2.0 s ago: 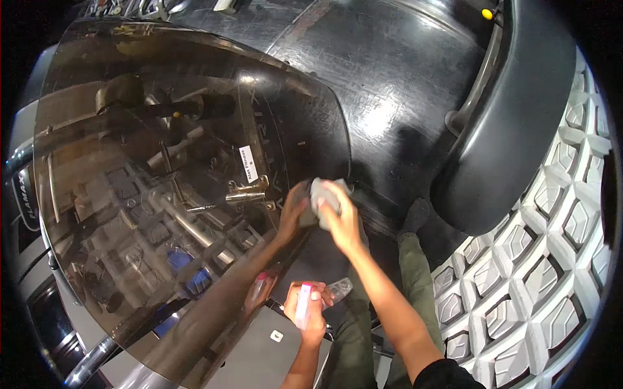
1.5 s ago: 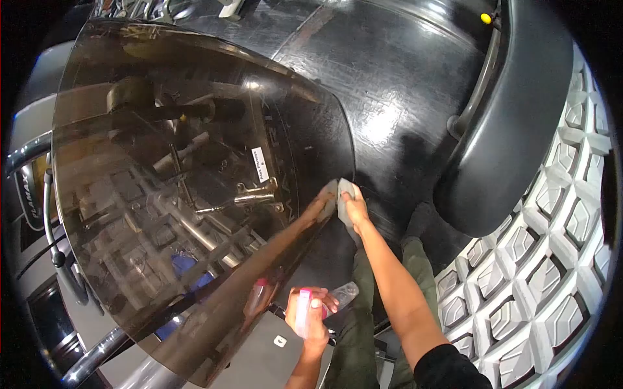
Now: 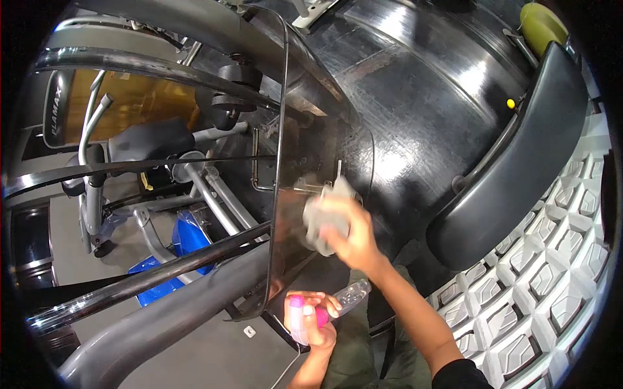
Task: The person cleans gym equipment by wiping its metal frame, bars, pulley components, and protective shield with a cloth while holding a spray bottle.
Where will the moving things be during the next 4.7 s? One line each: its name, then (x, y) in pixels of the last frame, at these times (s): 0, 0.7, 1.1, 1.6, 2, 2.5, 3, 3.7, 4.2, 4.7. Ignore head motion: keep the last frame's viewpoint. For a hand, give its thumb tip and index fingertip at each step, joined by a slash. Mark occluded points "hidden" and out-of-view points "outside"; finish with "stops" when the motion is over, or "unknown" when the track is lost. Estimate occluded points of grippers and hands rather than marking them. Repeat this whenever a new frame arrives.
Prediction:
gray cleaning cloth: (327, 219) (333, 189) (352, 172) (361, 181) (357, 197) (361, 194) (361, 167) (411, 160) (319, 88) (323, 140)
clear spray bottle with pink nozzle: (321, 310) (326, 295) (330, 282) (337, 270) (352, 252) (363, 232) (366, 225) (367, 192) (345, 224) (342, 241)
left hand: (305, 309)/(314, 300) (322, 288)/(326, 284) (332, 277)/(335, 277) (342, 264)/(341, 265) (354, 245)/(354, 249) (363, 227)/(363, 231) (365, 219)/(366, 224) (330, 179)/(347, 181) (324, 216)/(337, 216) (337, 231)/(346, 232)
right hand: (317, 231)/(316, 204) (322, 202)/(326, 175) (348, 165)/(352, 154) (362, 169)/(365, 165) (360, 181)/(363, 175) (358, 195)/(361, 183) (357, 169)/(358, 156) (408, 157)/(405, 143) (308, 116)/(304, 78) (318, 166)/(306, 146)

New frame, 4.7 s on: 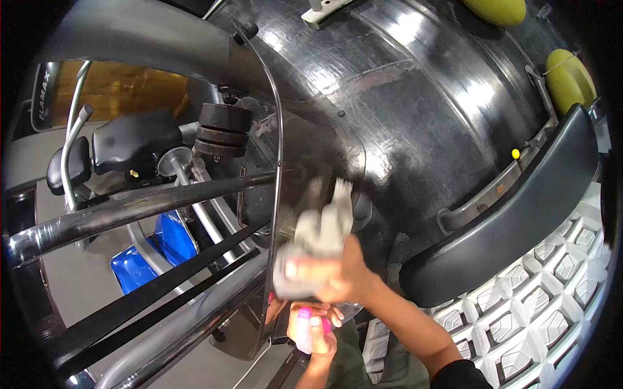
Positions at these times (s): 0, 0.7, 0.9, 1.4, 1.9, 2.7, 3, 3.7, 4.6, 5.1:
gray cleaning cloth: (311, 245) (349, 202) (351, 157) (361, 167) (359, 197) (365, 183) (426, 217) hidden hidden hidden
clear spray bottle with pink nozzle: (316, 325) (335, 299) (342, 284) (348, 262) (353, 249) (357, 255) (380, 276) outside hidden hidden
left hand: (313, 320)/(321, 313) (330, 294)/(335, 293) (339, 278)/(344, 282) (353, 256)/(352, 260) (358, 243)/(358, 248) (362, 248)/(363, 252) (391, 264)/(388, 263) outside unknown
right hand: (304, 268)/(293, 260) (346, 194)/(351, 177) (349, 158)/(353, 145) (358, 164)/(363, 157) (358, 186)/(358, 181) (365, 173)/(361, 168) (435, 212)/(430, 194) unknown

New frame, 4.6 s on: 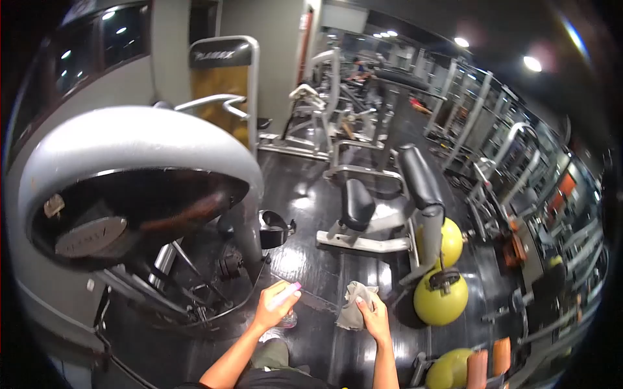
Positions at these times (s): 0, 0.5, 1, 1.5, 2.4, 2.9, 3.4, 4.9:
gray cleaning cloth: (355, 304) (346, 265) (314, 240) (311, 258) (305, 305) (241, 318) (244, 319) (257, 322)
clear spray bottle with pink nozzle: (284, 305) (290, 276) (270, 297) (314, 326) (282, 345) (284, 388) (272, 378) (281, 360)
left hand: (299, 294)/(297, 296) (302, 266)/(299, 268) (273, 285)/(271, 288) (299, 319)/(307, 322) (269, 334)/(273, 337) (273, 379)/(277, 381) (262, 367)/(268, 371) (275, 353)/(281, 357)
right hand: (358, 301)/(358, 294) (345, 260)/(345, 252) (311, 240)/(303, 232) (306, 260)/(295, 258) (296, 291)/(291, 292) (249, 304)/(240, 302) (250, 304)/(246, 304) (252, 316)/(246, 318)

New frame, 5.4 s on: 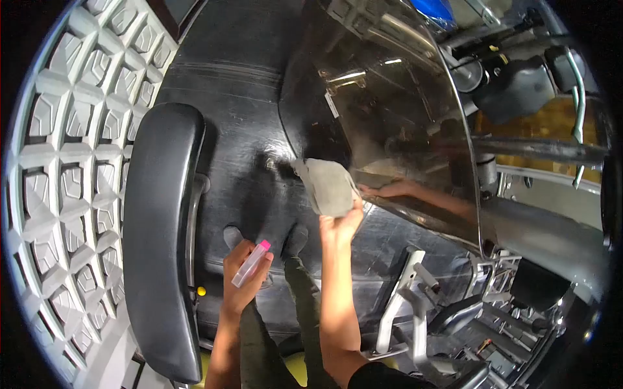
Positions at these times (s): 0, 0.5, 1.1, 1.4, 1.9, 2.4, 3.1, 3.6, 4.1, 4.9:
gray cleaning cloth: (328, 188) (330, 214) (365, 294) (450, 257) (439, 243) (418, 229) (364, 207) (355, 205) (365, 206) (427, 292)
clear spray bottle with pink nozzle: (252, 265) (288, 279) (401, 284) (378, 304) (347, 267) (336, 227) (326, 224) (330, 222) (332, 231) (453, 284)
left hand: (272, 254)/(261, 262) (320, 277)/(303, 272) (426, 270)/(408, 275) (401, 296)/(379, 280) (370, 273)/(341, 256) (354, 228)/(331, 219) (341, 225)/(321, 217) (340, 228)/(328, 220) (340, 236)/(331, 229) (466, 275)/(452, 278)
right hand: (351, 190)/(343, 176) (345, 214)/(343, 206) (371, 296)/(383, 289) (453, 258)/(460, 256) (439, 239)/(447, 240) (421, 229)/(427, 232) (357, 201)/(373, 204) (358, 203)/(364, 202) (370, 204)/(371, 205) (426, 291)/(435, 291)

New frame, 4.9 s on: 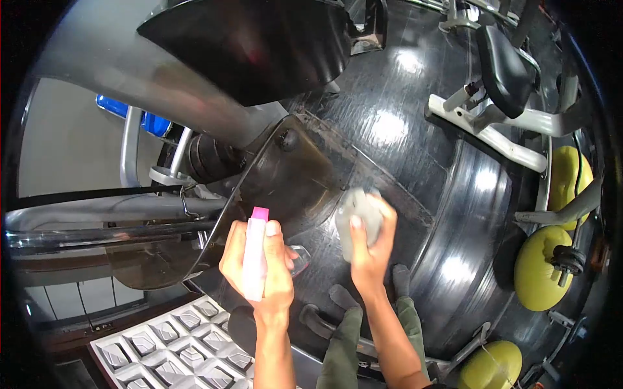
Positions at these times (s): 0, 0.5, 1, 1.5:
gray cleaning cloth: (358, 218) (306, 185) (305, 184) (305, 201)
clear spray bottle with pink nozzle: (267, 255) (254, 284) (257, 285) (271, 279)
left hand: (271, 221)/(275, 241) (252, 265)/(258, 269) (261, 268)/(261, 272) (278, 262)/(277, 269)
right hand: (354, 219)/(369, 197) (296, 189)/(304, 171) (296, 191)/(299, 172) (300, 207)/(307, 186)

